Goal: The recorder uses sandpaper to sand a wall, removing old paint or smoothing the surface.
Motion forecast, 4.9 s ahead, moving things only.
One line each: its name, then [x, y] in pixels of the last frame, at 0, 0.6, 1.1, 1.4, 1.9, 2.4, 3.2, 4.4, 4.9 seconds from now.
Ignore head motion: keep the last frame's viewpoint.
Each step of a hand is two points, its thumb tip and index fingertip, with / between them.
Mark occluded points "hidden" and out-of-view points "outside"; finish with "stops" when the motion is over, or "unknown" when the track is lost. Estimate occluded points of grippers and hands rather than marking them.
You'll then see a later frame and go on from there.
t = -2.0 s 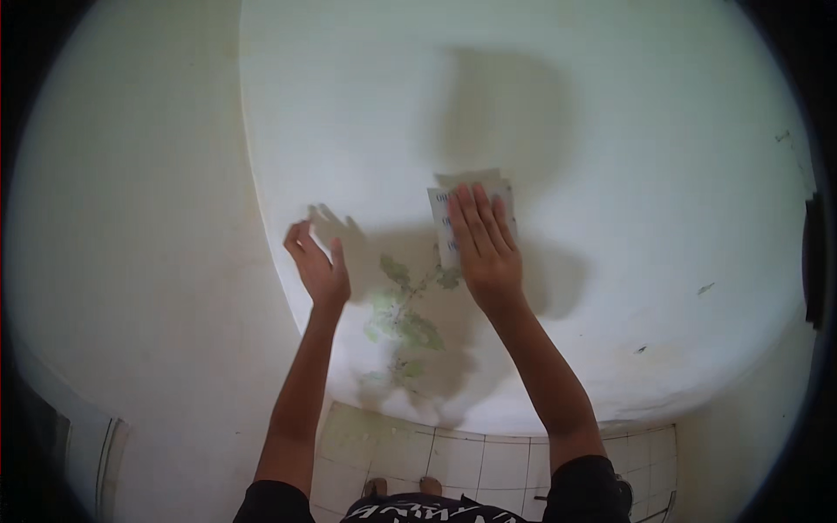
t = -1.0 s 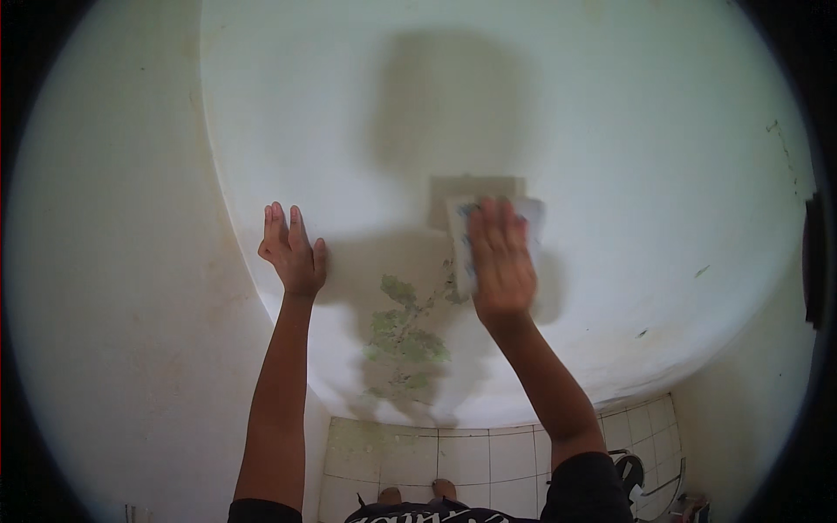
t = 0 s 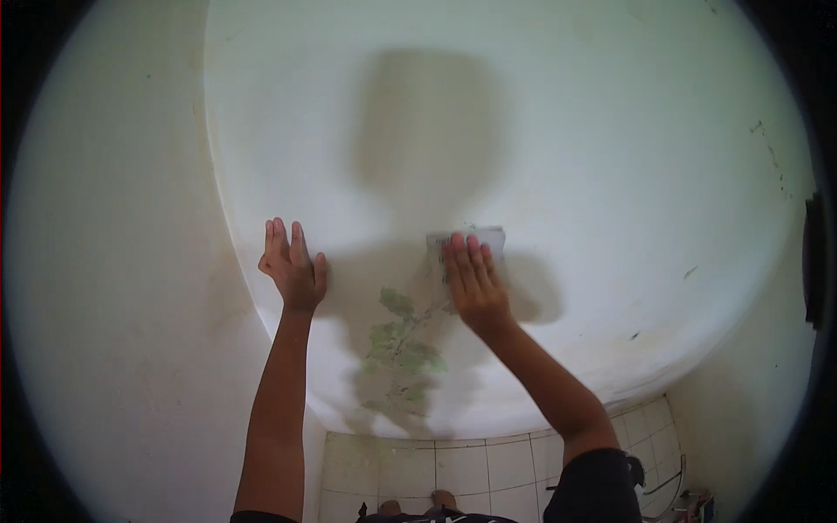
sheet of reddish-brown sandpaper with grey backing: [467, 261] [456, 308] [508, 239] [519, 237] [458, 259] [518, 307] [519, 355] [499, 331] [498, 327]
right hand: [460, 272]/[455, 249] [458, 316]/[452, 293] [488, 249]/[486, 224] [471, 257]/[472, 233] [465, 279]/[460, 258] [547, 315]/[537, 295] [563, 366]/[538, 312] [475, 341]/[505, 306] [473, 353]/[506, 303]

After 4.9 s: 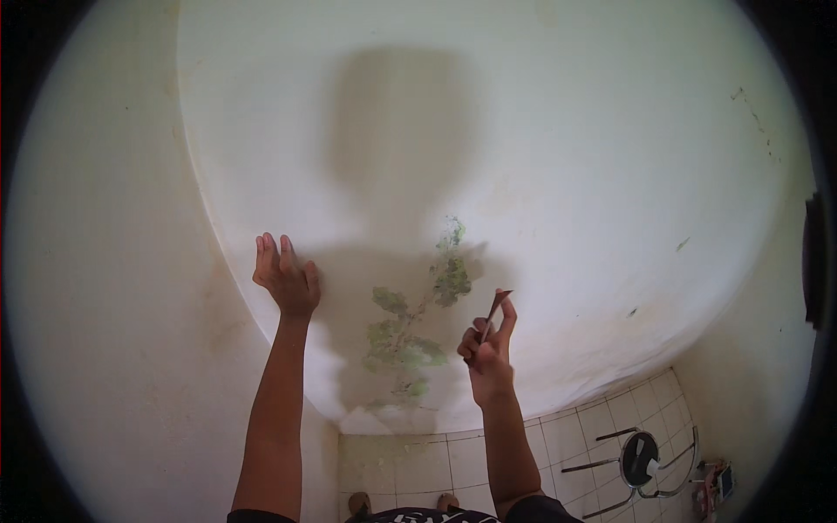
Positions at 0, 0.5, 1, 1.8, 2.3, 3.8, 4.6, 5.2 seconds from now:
sheet of reddish-brown sandpaper with grey backing: [493, 316] [479, 329] [462, 260] [468, 231] [460, 252] [454, 206] [442, 255] [457, 225]
right hand: [471, 345]/[500, 292] [497, 330]/[476, 306] [438, 280]/[459, 239] [456, 250]/[470, 216] [453, 261]/[467, 236] [447, 217]/[456, 196] [447, 254]/[451, 238] [452, 235]/[454, 221]

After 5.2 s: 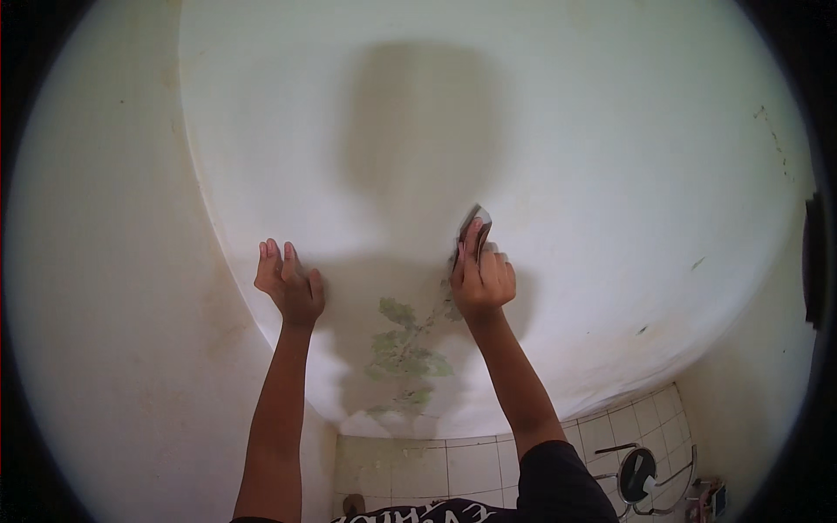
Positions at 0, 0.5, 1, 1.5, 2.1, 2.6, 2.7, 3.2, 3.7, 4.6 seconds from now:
sheet of reddish-brown sandpaper with grey backing: [472, 238] [446, 287] [447, 247] [456, 267] [458, 231] [453, 282] [455, 271] [462, 232] [454, 310] [549, 399]
left hand: [310, 268]/[285, 245] [311, 267]/[284, 243] [308, 267]/[285, 243] [309, 269]/[287, 245] [308, 267]/[283, 245] [308, 267]/[285, 244] [308, 266]/[285, 243] [308, 268]/[285, 245] [304, 271]/[282, 248] [433, 286]/[469, 255]
right hand: [466, 248]/[469, 234] [455, 277]/[462, 259] [445, 261]/[442, 243] [465, 263]/[466, 242] [454, 246]/[456, 227] [456, 275]/[461, 258] [457, 272]/[458, 255] [460, 248]/[460, 227] [461, 316]/[459, 298] [559, 381]/[552, 379]

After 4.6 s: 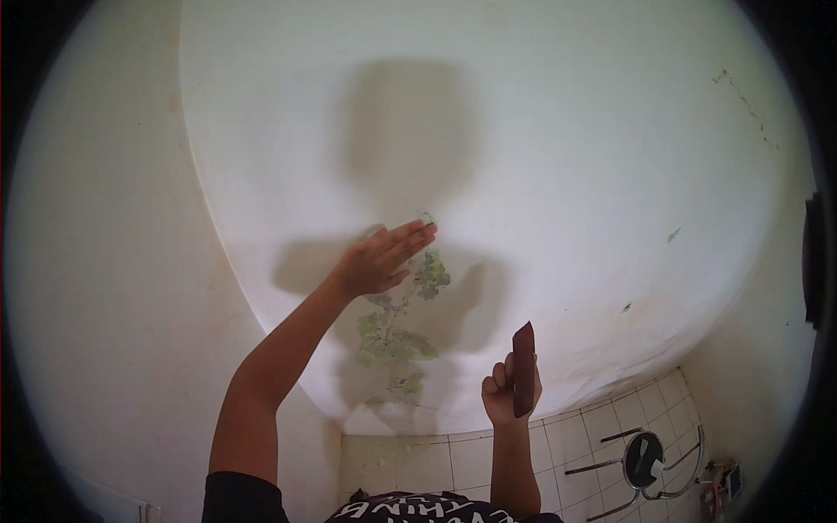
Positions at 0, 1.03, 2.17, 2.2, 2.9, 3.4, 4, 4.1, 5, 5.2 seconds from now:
sheet of reddish-brown sandpaper with grey backing: [524, 370] [495, 364] [423, 273] [422, 266] [416, 252] [417, 221] [421, 258] [417, 243] [447, 323] [470, 333]
left hand: [406, 269]/[433, 236] [393, 259]/[423, 227] [352, 226]/[382, 199] [351, 226]/[381, 199] [344, 229]/[373, 202] stops
right hand: [533, 353]/[525, 350] [507, 357]/[492, 356] [426, 287]/[422, 269] [424, 279]/[420, 261] [420, 247]/[418, 229] [421, 239]/[414, 220] [426, 257]/[420, 241] [423, 250]/[414, 234] [454, 314]/[443, 312] [481, 317]/[469, 317]

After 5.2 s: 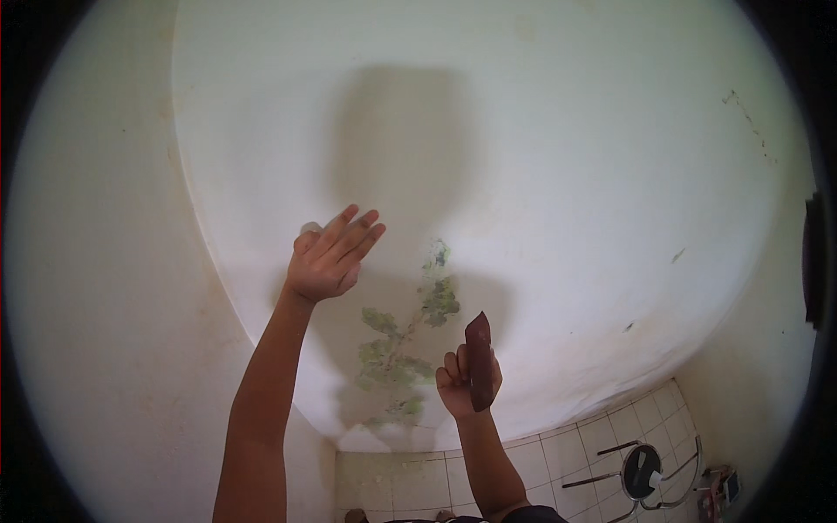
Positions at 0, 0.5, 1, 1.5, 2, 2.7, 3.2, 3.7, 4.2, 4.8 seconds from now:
sheet of reddish-brown sandpaper with grey backing: [479, 362] [539, 395] [519, 400] [471, 380] [441, 250] [441, 258] [412, 312] [423, 288] [439, 268] [428, 285]
left hand: [349, 251]/[379, 226] [418, 298]/[428, 260] [424, 302]/[449, 267] [366, 264]/[404, 240] [327, 241]/[369, 219] [324, 241]/[367, 220] [326, 240]/[372, 217] [320, 243]/[366, 222] stops
right hand: [489, 345]/[477, 346] [555, 392]/[538, 379] [531, 397]/[521, 378] [471, 382]/[477, 360] [446, 276]/[439, 253] [436, 277]/[434, 254] [422, 312]/[415, 292] [426, 306]/[424, 282] [436, 293]/[432, 268] [433, 301]/[429, 277]

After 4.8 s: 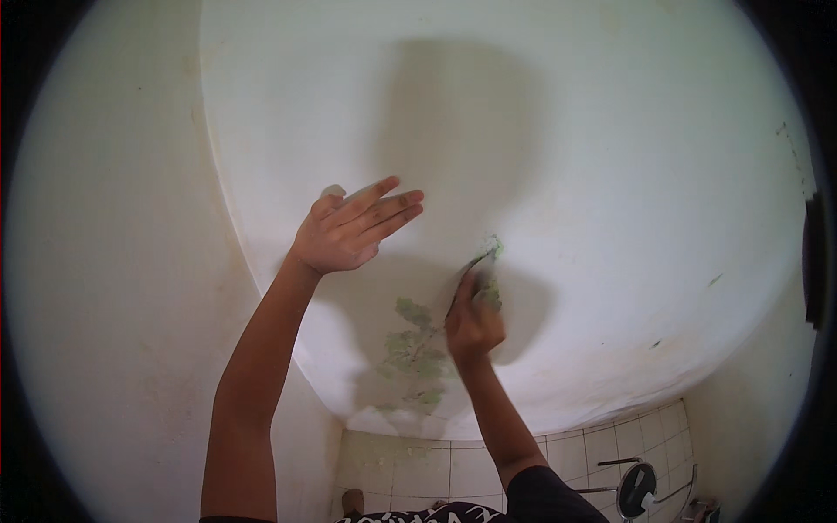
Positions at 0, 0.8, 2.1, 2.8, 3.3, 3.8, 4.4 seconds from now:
sheet of reddish-brown sandpaper with grey backing: [472, 278] [460, 317] [498, 380] [480, 413] [491, 415] [487, 427] [506, 286]
left hand: [364, 218]/[416, 203] [369, 220]/[414, 206] [412, 264]/[434, 229] [474, 395]/[468, 371] [482, 398]/[490, 367] [485, 410]/[494, 393] [396, 257]/[391, 212]
right hand: [475, 296]/[475, 271] [454, 330]/[454, 306] [528, 374]/[510, 355] [486, 405]/[489, 391] [496, 413]/[495, 398] [491, 421]/[496, 401] [490, 325]/[487, 287]

